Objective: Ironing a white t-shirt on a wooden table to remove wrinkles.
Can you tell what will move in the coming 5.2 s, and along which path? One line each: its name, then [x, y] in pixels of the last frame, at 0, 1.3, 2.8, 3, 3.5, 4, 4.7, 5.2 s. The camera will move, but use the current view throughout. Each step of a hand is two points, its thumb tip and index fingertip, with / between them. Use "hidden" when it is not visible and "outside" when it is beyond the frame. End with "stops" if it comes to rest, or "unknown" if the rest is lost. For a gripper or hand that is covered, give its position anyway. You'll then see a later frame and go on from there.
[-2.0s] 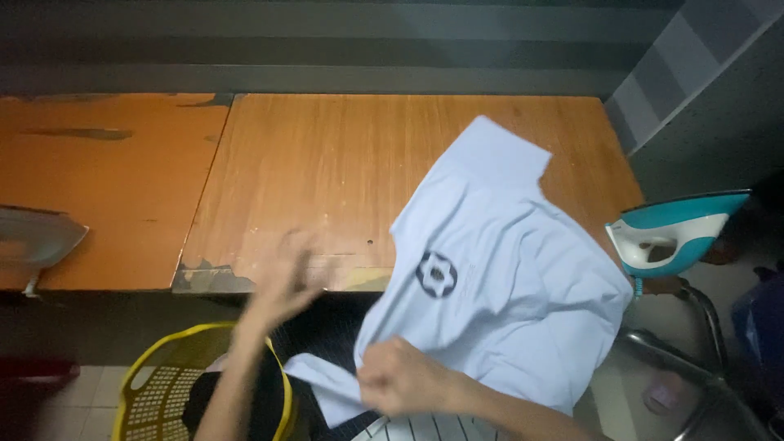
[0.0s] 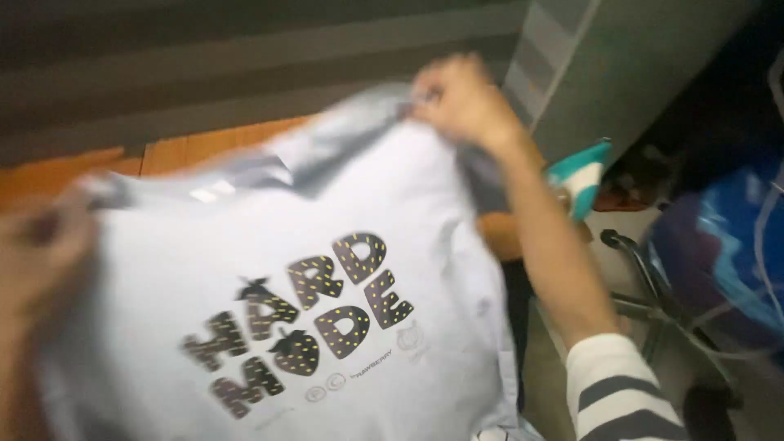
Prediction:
white printed t-shirt: [300, 328] [304, 314] [310, 310] stops
teal and white iron: [578, 181] [578, 181] [578, 181] [632, 185] [449, 203] [451, 215] [481, 215] [502, 212]
left hand: [96, 208]/[99, 218] [305, 154]/[303, 146] [350, 190]/[336, 159] [350, 190]/[336, 159] [352, 191]/[339, 162] [398, 163]/[401, 138] stops
right hand: [414, 106]/[416, 101] [496, 138]/[492, 127] [645, 212]/[728, 212] [659, 170]/[695, 137] [429, 166]/[426, 152] [437, 164]/[438, 154] [461, 163]/[467, 151] [482, 159]/[491, 151]

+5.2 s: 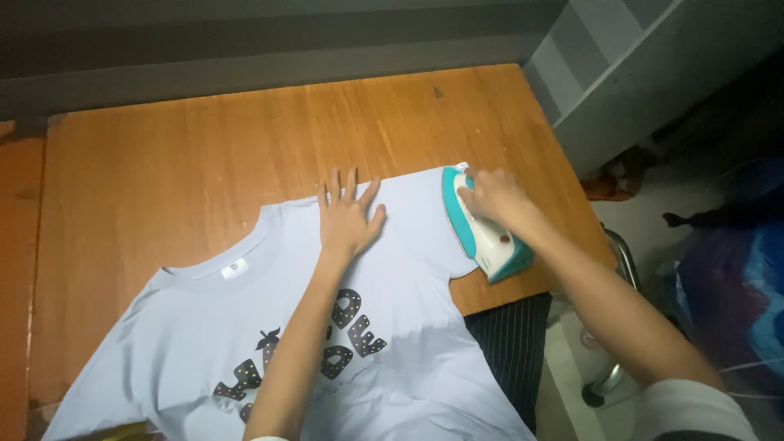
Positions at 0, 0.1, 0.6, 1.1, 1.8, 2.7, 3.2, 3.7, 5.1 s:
teal and white iron: [483, 225] [479, 210] [519, 235] [441, 245] [453, 220] [483, 219] [546, 223] [601, 231] [578, 221]
left hand: [382, 208]/[379, 179] [382, 207]/[378, 179] [383, 207]/[379, 179] [384, 213]/[379, 180] [386, 211]/[378, 178] [385, 211]/[378, 178] [385, 212]/[377, 179] [265, 279]/[270, 261] [272, 238]/[271, 212]
right hand: [462, 190]/[469, 179] [458, 173]/[470, 169] [495, 202]/[505, 193] [427, 225]/[425, 207] [441, 191]/[437, 176] [470, 191]/[481, 186] [555, 209]/[565, 189] [630, 246]/[671, 241] [611, 240]/[632, 212]

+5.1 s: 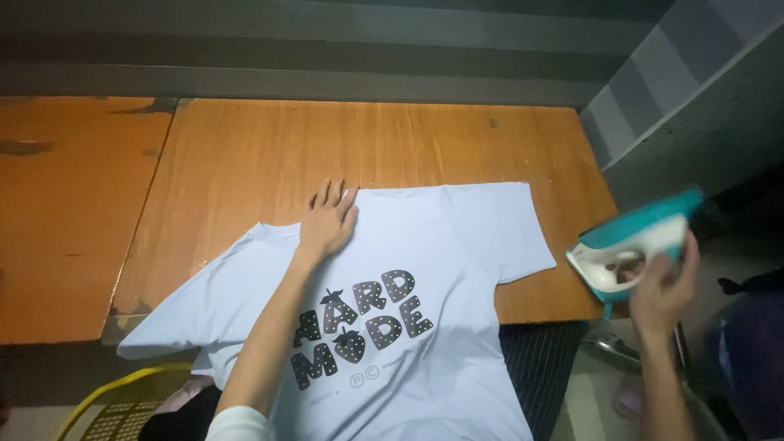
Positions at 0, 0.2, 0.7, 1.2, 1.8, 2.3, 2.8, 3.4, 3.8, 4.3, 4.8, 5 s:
teal and white iron: [631, 245] [557, 233] [403, 232] [414, 235] [420, 235] [425, 239] [438, 242] [443, 249] [434, 247] [438, 269] [437, 243] [442, 281]
left hand: [354, 209]/[355, 188] [353, 211]/[355, 186] [352, 209]/[355, 185] [358, 206]/[365, 182] [364, 209]/[366, 188] [361, 209]/[367, 184] [363, 209]/[366, 183] [360, 206]/[365, 185] [365, 210]/[366, 186] [368, 211]/[367, 188] [406, 206]/[414, 201] [409, 220]/[416, 201]
right hand: [664, 256]/[687, 234] [559, 204]/[568, 194] [380, 196]/[393, 194] [394, 193]/[407, 196] [397, 203]/[407, 195] [402, 202]/[414, 200] [417, 204]/[432, 203] [414, 240]/[418, 226] [399, 246]/[403, 231] [405, 279]/[411, 258] [397, 235]/[418, 222] [412, 284]/[419, 266]

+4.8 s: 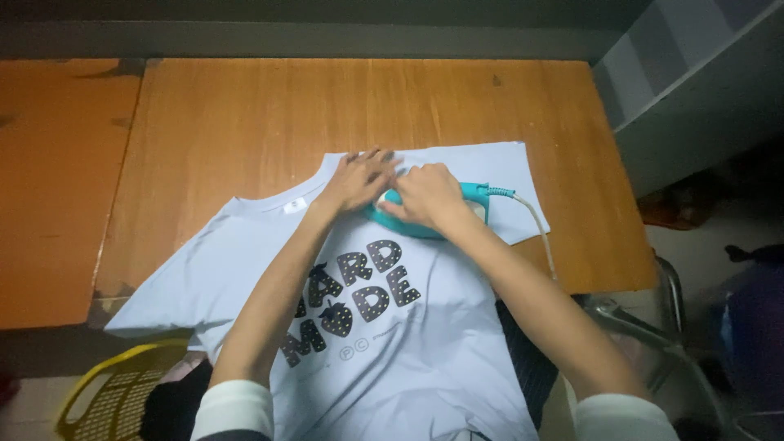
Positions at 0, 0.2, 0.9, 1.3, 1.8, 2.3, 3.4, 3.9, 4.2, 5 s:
white printed t-shirt: [343, 304] [343, 304] [343, 304] [343, 304] [343, 304] [339, 297] [422, 227] stops
teal and white iron: [429, 211] [435, 250] [458, 289] [570, 277] [634, 245] [633, 227] [633, 227] [464, 184] [334, 199] [330, 199]
left hand: [392, 173]/[402, 167] [395, 187]/[404, 166] [397, 187]/[405, 164] [390, 188]/[397, 165] [227, 299]/[231, 287] [201, 293]/[188, 267] [272, 221]/[249, 183] [275, 218]/[251, 184] [271, 219]/[248, 182] [274, 184]/[270, 156]
right hand: [382, 204]/[405, 189] [398, 255]/[406, 236] [425, 301]/[428, 275] [573, 268]/[586, 256] [688, 269]/[706, 256] [399, 189]/[403, 168] [689, 238]/[698, 217] [448, 142]/[459, 136] [289, 162]/[304, 160] [292, 152]/[307, 156]

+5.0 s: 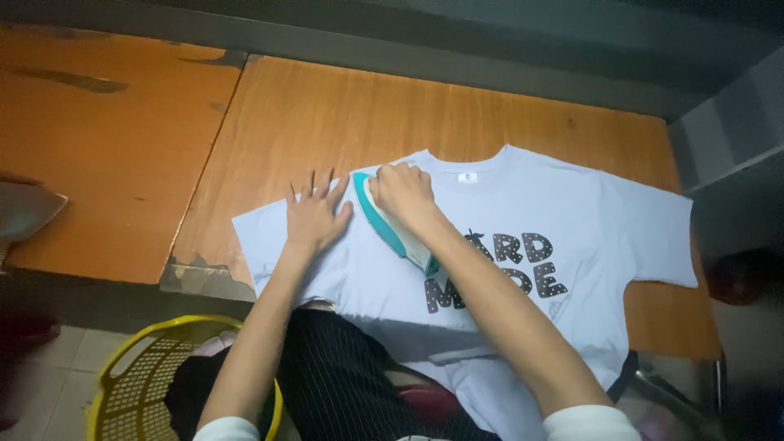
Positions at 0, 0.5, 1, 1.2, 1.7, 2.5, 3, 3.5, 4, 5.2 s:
teal and white iron: [394, 223] [418, 206] [413, 209] [413, 207] [413, 206] [416, 211] [415, 211] [420, 202] [423, 206] [424, 225]
left hand: [350, 204]/[350, 176] [348, 206]/[347, 177] [349, 208]/[345, 178] [350, 208]/[346, 177] [350, 206]/[345, 176] [348, 205]/[345, 176] [349, 205]/[344, 177] [348, 205]/[344, 176] [350, 204]/[345, 174] [362, 197]/[368, 170]
right hand: [374, 178]/[384, 182] [405, 164]/[414, 171] [395, 184]/[404, 175] [393, 184]/[405, 172] [393, 185]/[407, 173] [398, 183]/[411, 170] [396, 182]/[409, 169] [405, 169]/[424, 149] [409, 172]/[429, 154] [399, 204]/[419, 188]

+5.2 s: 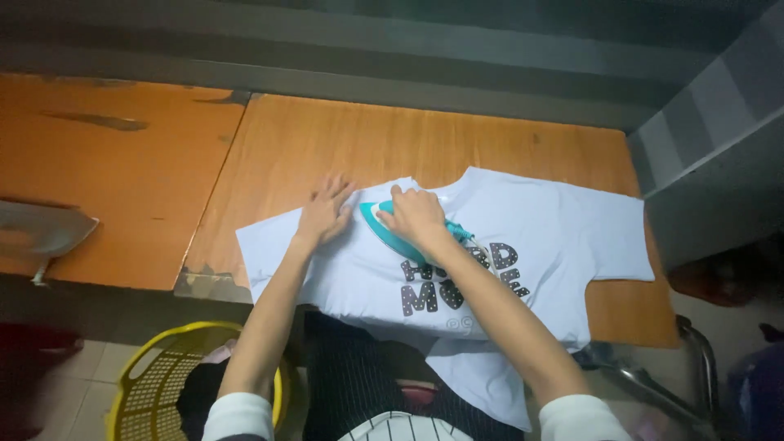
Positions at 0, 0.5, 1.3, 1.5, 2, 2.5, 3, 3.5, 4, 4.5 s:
white printed t-shirt: [457, 282] [457, 282] [457, 282] [457, 282] [457, 282] [457, 282] [457, 282] [457, 282] [449, 264] [445, 274]
teal and white iron: [407, 232] [404, 251] [436, 243] [480, 243] [425, 285] [537, 266] [658, 284] [708, 351] [700, 353] [700, 353]
left hand: [350, 208]/[356, 184] [367, 194]/[368, 178] [366, 193]/[368, 178] [362, 193]/[367, 173] [403, 214]/[412, 196] [409, 209]/[420, 192] [418, 204]/[431, 186] [397, 256]/[386, 224] [393, 244]/[381, 212] [386, 235]/[375, 202]
right hand: [379, 213]/[398, 198] [378, 246]/[392, 227] [413, 224]/[432, 209] [462, 218]/[483, 211] [395, 277]/[411, 264] [525, 226]/[549, 234] [668, 269]/[695, 282] [734, 384]/[767, 398] [537, 234]/[542, 219] [534, 224]/[539, 207]

